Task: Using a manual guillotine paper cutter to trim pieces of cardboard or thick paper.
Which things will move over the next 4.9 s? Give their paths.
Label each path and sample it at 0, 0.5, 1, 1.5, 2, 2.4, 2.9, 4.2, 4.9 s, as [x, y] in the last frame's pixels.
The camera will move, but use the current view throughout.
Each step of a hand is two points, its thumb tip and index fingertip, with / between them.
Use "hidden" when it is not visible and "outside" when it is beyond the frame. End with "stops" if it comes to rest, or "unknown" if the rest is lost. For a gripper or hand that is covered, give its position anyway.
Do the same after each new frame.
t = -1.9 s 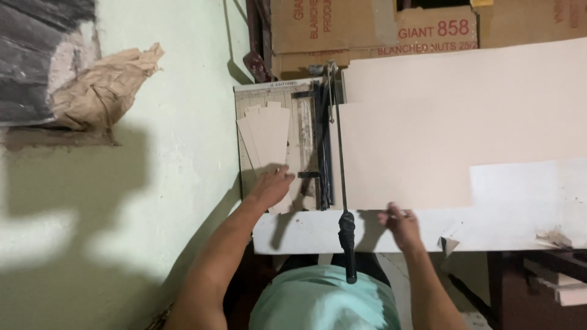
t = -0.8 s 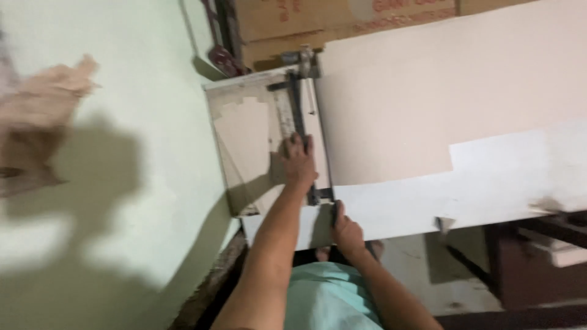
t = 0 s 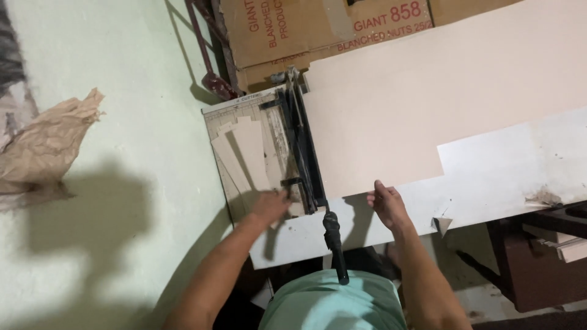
short beige cardboard sheet: [374, 138] [364, 134] [362, 132] [362, 132] [362, 132] [363, 135] [351, 140] [357, 137] [348, 144]
beige cardboard strip: hidden hidden hidden hidden [307, 142] [244, 161] hidden hidden hidden
left hand: [283, 212]/[285, 209] [319, 184]/[304, 151] [312, 190]/[302, 152] [314, 185]/[302, 148] [321, 182]/[319, 176] [278, 212]/[279, 203] [311, 181]/[301, 154] [305, 179]/[313, 174] [302, 183]/[297, 160]
right hand: [375, 182]/[377, 192] [357, 186]/[355, 193] [336, 224]/[341, 196] [330, 234]/[338, 208] [334, 227]/[342, 211] [366, 179]/[368, 185] [348, 184]/[347, 192] [351, 205]/[350, 206] [349, 190]/[347, 198]

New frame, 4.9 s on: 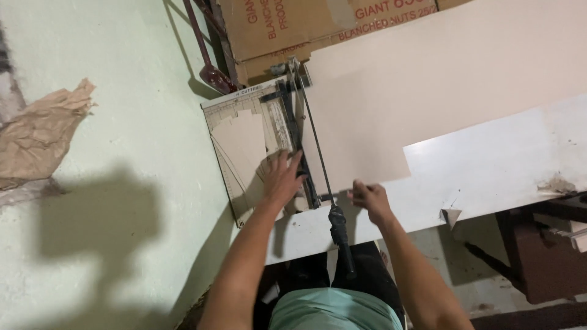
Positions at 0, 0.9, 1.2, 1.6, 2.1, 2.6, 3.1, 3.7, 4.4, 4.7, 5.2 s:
short beige cardboard sheet: [351, 135] [350, 128] [350, 128] [350, 128] [346, 146] [339, 131] [346, 128] [340, 131] [332, 137] [331, 133] [334, 132]
beige cardboard strip: hidden hidden [309, 135] [299, 148] [252, 152] hidden hidden hidden hidden hidden hidden
beige cardboard strip: hidden hidden hidden hidden hidden hidden [308, 136] [286, 150] hidden hidden hidden
left hand: [304, 176]/[299, 152] [317, 180]/[303, 142] [322, 180]/[306, 141] [321, 199]/[315, 202] [287, 182]/[284, 166] [317, 180]/[303, 144] [316, 180]/[304, 143] [306, 203]/[303, 208] [316, 179]/[305, 147] stops
right hand: [353, 183]/[351, 190] [326, 231]/[338, 203] [333, 232]/[343, 204] [349, 190]/[362, 187] [359, 189]/[357, 195] [352, 187]/[352, 197] [339, 227]/[340, 200] [370, 170]/[381, 147] [367, 169]/[368, 154] [367, 169]/[369, 158] [336, 230]/[344, 203]

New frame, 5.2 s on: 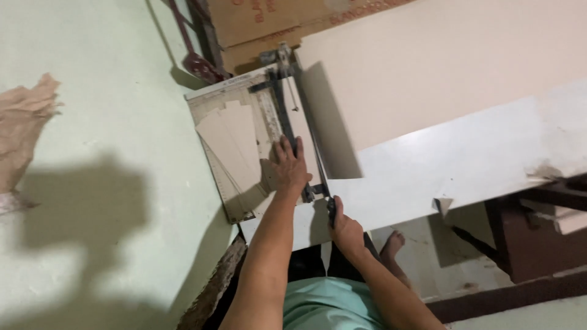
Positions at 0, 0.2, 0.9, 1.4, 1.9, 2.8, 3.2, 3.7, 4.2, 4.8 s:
guillotine blade arm with black handle: [331, 205] [336, 217] [336, 217] [336, 217] [331, 216] [336, 217] stops
short beige cardboard sheet: [330, 124] [330, 124] [331, 155] [323, 132] [325, 131] [324, 142] [330, 140] [314, 134] stops
beige cardboard strip: [303, 130] [305, 134] [249, 151] hidden hidden hidden hidden hidden hidden hidden
left hand: [313, 179]/[301, 142] [309, 157]/[307, 139] [279, 189]/[279, 174] [320, 180]/[302, 145] [315, 183]/[301, 140] [278, 205]/[279, 206] [272, 192]/[272, 193] [269, 178]/[249, 153] [310, 172]/[296, 138] [313, 174]/[298, 141]
right hand: [334, 228]/[341, 201] [328, 234]/[341, 203] [360, 190]/[360, 172] [353, 168]/[350, 149] [324, 238]/[338, 204] [346, 172]/[346, 153] [350, 175]/[348, 158] [338, 169]/[333, 156] [340, 178]/[333, 161] [339, 171]/[335, 153]

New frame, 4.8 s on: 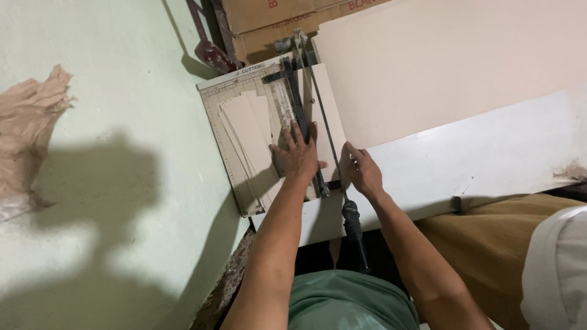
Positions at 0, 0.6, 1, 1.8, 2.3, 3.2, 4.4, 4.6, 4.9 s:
short beige cardboard sheet: [327, 123] [334, 128] [334, 128] [334, 130] [371, 209] [343, 120] [317, 124] [317, 120] [316, 125]
beige cardboard strip: hidden hidden [318, 123] [255, 143] hidden hidden hidden hidden hidden
left hand: [326, 166]/[311, 130] [327, 166]/[313, 123] [331, 151]/[330, 139] [283, 189]/[289, 181] [291, 178]/[298, 174] [294, 180]/[293, 167] [322, 162]/[310, 126] [323, 168]/[312, 126] [322, 169]/[314, 126]
right hand: [353, 163]/[349, 144] [340, 221]/[347, 200] [339, 216]/[351, 196] [343, 176]/[349, 173] [400, 253]/[391, 234] [351, 167]/[362, 138] [349, 183]/[359, 162] [338, 230]/[352, 194] [341, 226]/[351, 194]

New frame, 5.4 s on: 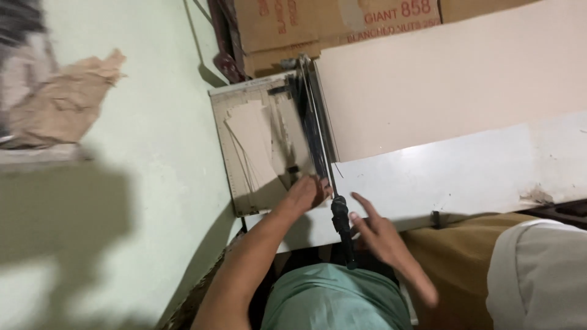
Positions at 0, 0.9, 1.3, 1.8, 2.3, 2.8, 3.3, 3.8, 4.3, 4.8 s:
long beige cardboard sheet: [459, 81] [459, 81] [459, 81] [459, 81] [459, 81] [459, 81] [473, 78] [466, 81] [459, 83] [460, 112]
pile of beige cardboard strips: [251, 151] [248, 145] [238, 143] [240, 151] stops
left hand: [318, 191]/[315, 191] [268, 175]/[240, 155] [266, 186]/[244, 163] [274, 254]/[271, 244] [276, 252]/[275, 244] [270, 257]/[267, 249] [275, 270]/[270, 262] [277, 260]/[272, 252] [281, 256]/[273, 249] [285, 249]/[277, 241]
right hand: [353, 215]/[352, 196] [385, 228]/[387, 221] [394, 225]/[401, 218] [366, 196]/[390, 183] [368, 195]/[391, 181] [388, 156]/[396, 158] [406, 131]/[404, 142] [406, 136]/[403, 148] [407, 137]/[407, 144] [402, 164]/[403, 174]

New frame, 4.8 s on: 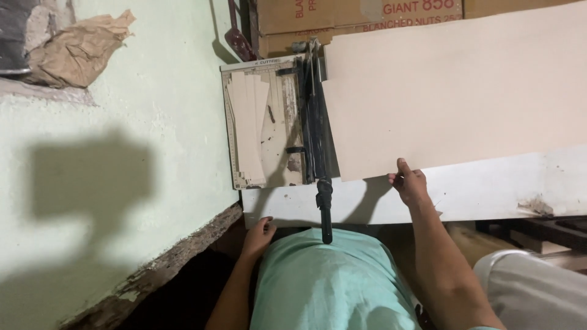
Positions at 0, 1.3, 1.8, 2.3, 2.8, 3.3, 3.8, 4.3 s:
long beige cardboard sheet: [460, 110] [455, 79] [459, 67] [458, 62] [457, 64] [442, 128] [426, 121] [421, 117]
left hand: [276, 225]/[271, 218] [315, 182]/[315, 175] [346, 157]/[331, 151] [341, 154]/[339, 149] [342, 149]/[341, 148] [327, 196]/[327, 194] [290, 204]/[290, 199] [298, 186]/[292, 165]
right hand: [401, 159]/[402, 170] [363, 155]/[363, 137] [359, 163]/[364, 135] [360, 163]/[363, 135] [385, 148]/[407, 144] [384, 177]/[384, 191] [366, 162]/[367, 168] [361, 164]/[361, 169]

